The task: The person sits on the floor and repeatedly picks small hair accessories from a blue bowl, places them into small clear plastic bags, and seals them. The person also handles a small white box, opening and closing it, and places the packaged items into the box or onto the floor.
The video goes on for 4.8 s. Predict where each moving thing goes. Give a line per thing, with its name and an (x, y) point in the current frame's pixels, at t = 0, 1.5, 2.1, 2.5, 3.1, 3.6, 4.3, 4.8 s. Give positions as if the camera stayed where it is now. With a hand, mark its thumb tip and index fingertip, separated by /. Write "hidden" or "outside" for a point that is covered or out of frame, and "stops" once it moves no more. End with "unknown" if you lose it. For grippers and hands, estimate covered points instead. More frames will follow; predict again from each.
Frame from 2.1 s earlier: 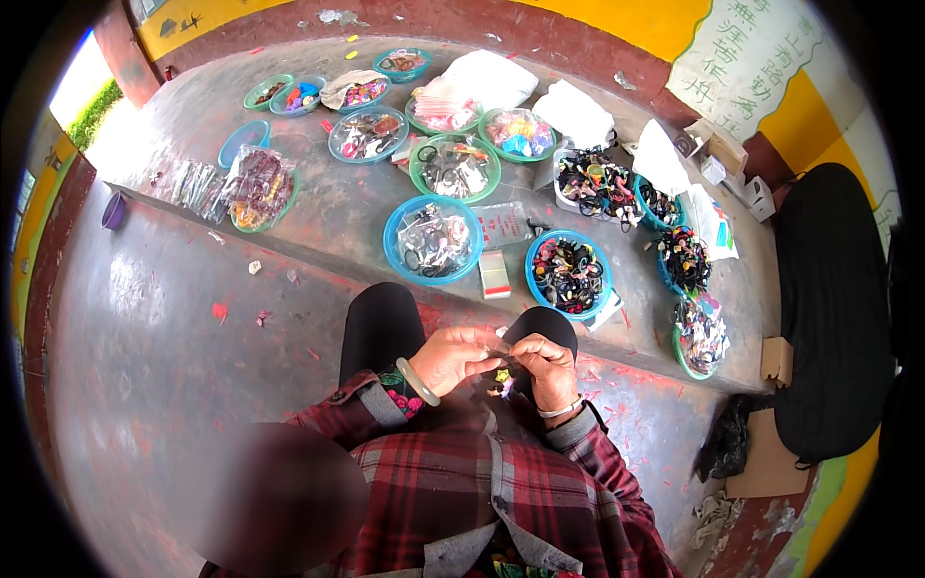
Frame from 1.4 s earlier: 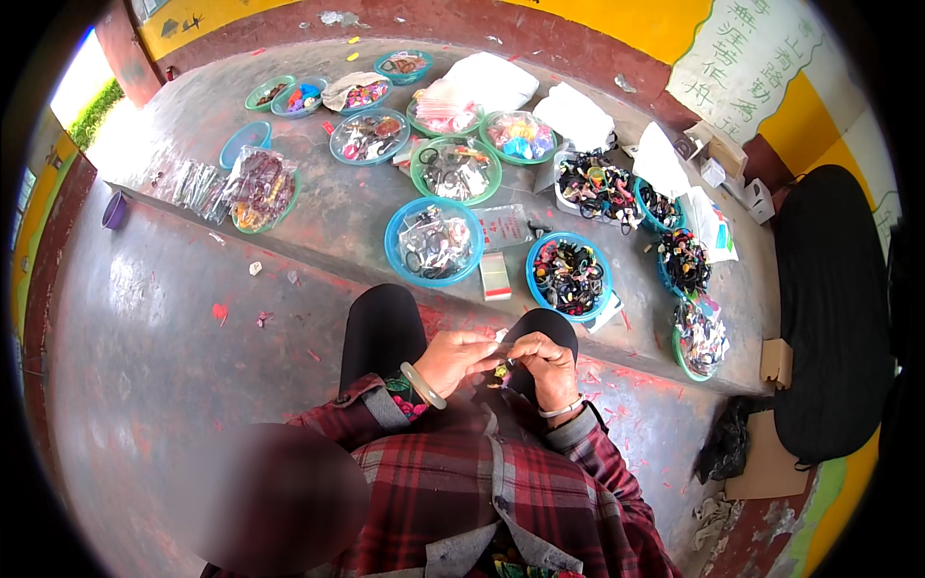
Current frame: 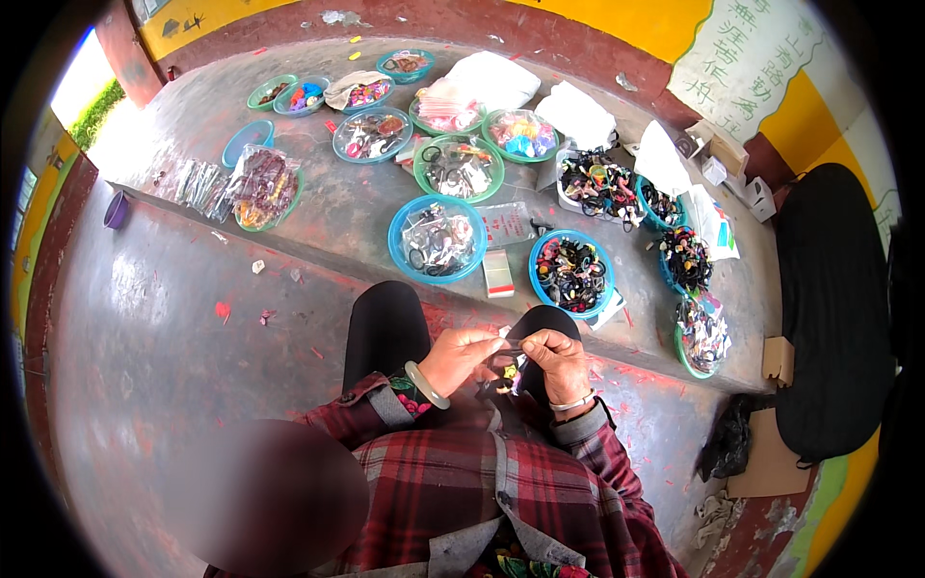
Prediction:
small clear bag of hair ties: (507, 368) (503, 358) (499, 342) (500, 333) (436, 242) hidden hidden hidden
left hand: (495, 342)/(507, 343) (490, 331)/(492, 334) (476, 319)/(482, 325) (475, 327)/(478, 332) (439, 255)/(440, 258) (432, 274)/(436, 280) (449, 346)/(442, 362) (454, 345)/(447, 360)
right hand: (527, 346)/(525, 343) (521, 339)/(513, 344) (523, 342)/(521, 338) (527, 339)/(523, 335) (516, 348)/(514, 344) (507, 346)/(506, 343) (595, 347)/(591, 347) (492, 276)/(498, 273)

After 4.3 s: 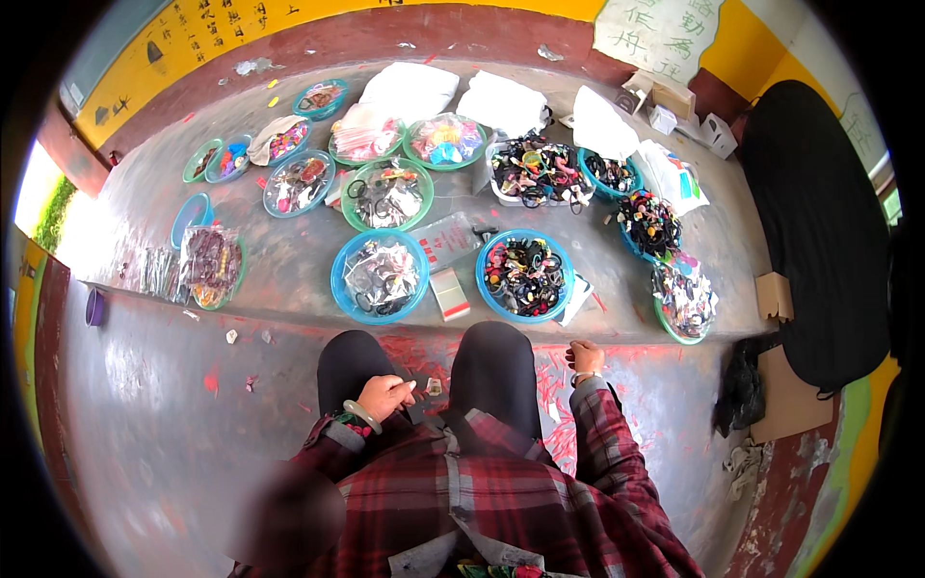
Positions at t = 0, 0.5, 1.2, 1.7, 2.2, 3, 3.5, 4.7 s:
stack of clear plastic bags with red strip: (449, 293) (449, 293) (445, 288) (441, 288) (424, 354) (428, 383) (430, 390) (428, 393)
left hand: (412, 383)/(410, 399) (416, 381)/(415, 395) (405, 393)/(406, 404) (404, 382)/(405, 396) (409, 350)/(428, 340) (429, 384)/(434, 378) (429, 385)/(437, 380) (435, 390)/(440, 382)
right hand: (570, 342)/(566, 342) (445, 297)/(452, 292) (458, 298)/(471, 292) (445, 291)/(452, 294) (430, 365)/(432, 365) (446, 364)/(448, 364) (447, 363)/(451, 366) (451, 369)/(454, 361)

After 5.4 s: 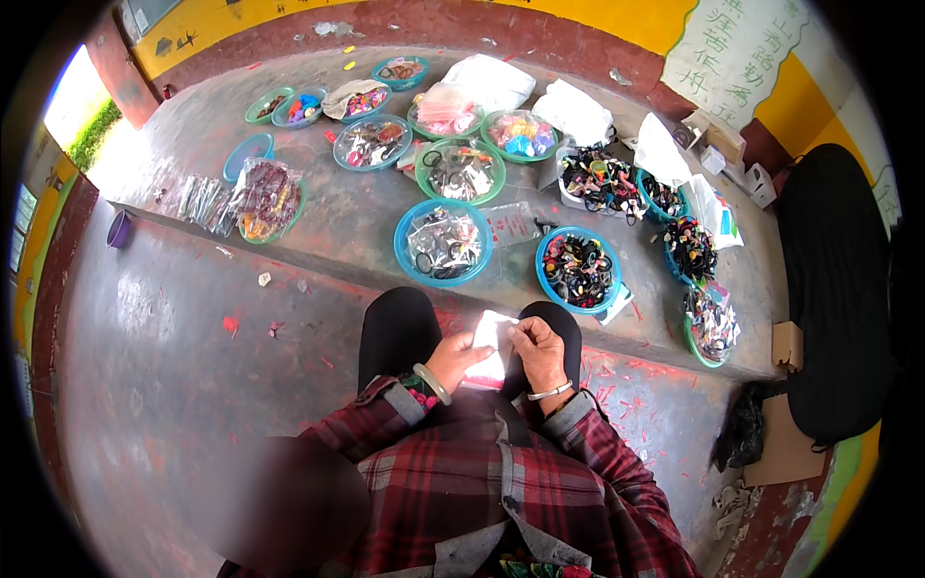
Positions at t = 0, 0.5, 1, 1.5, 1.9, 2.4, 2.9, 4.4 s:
stack of clear plastic bags with red strip: (490, 350) (491, 347) (488, 342) (487, 346) (490, 349) (492, 349) (493, 346) (485, 368)
single empty clear plastic bag: hidden hidden hidden hidden (498, 342) (507, 334) (527, 324) (492, 339)
left hand: (488, 352)/(493, 347) (486, 347)/(495, 341) (475, 338)/(491, 325) (472, 335)/(488, 335) (476, 336)/(491, 337) (479, 341)/(489, 342) (480, 338)/(492, 338) (484, 348)/(482, 354)
right hand: (511, 330)/(513, 334) (506, 334)/(505, 333) (508, 350)/(500, 343) (505, 342)/(504, 336) (518, 328)/(513, 329) (533, 323)/(528, 327) (547, 316)/(542, 319) (504, 327)/(502, 327)

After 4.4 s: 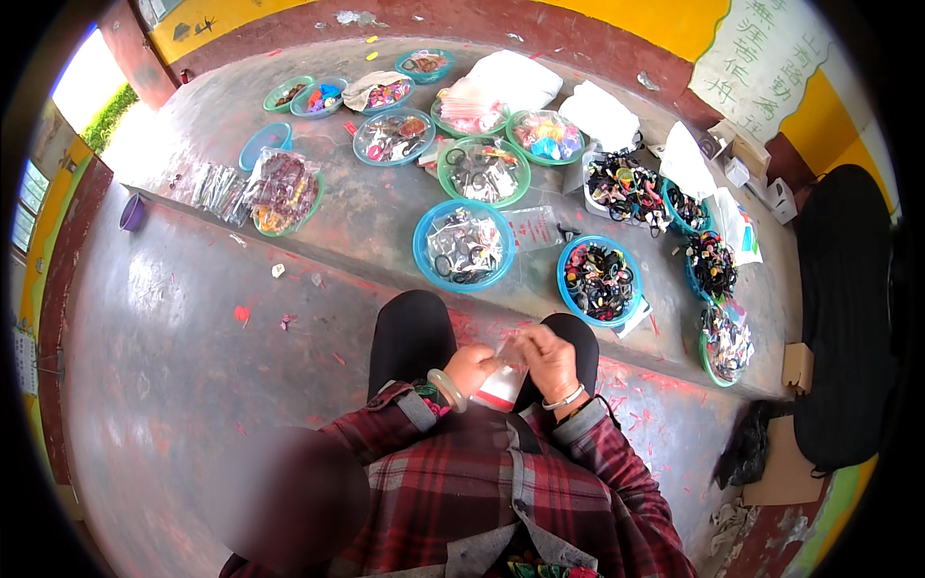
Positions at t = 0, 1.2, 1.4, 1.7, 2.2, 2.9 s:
stack of clear plastic bags with red strip: (500, 380) (491, 295) (520, 286) (528, 275) stops
single empty clear plastic bag: (510, 351) (530, 343) (533, 342) (537, 335) (524, 337) (517, 353)
left hand: (500, 359)/(498, 364) (483, 287)/(481, 288) (513, 279)/(509, 279) (518, 273)/(520, 271) (514, 336)/(519, 347) (506, 335)/(510, 352)
right hand: (523, 340)/(520, 340) (554, 327)/(549, 332) (553, 329)/(548, 334) (559, 322)/(554, 327) (558, 317)/(552, 322) (536, 347)/(534, 339)

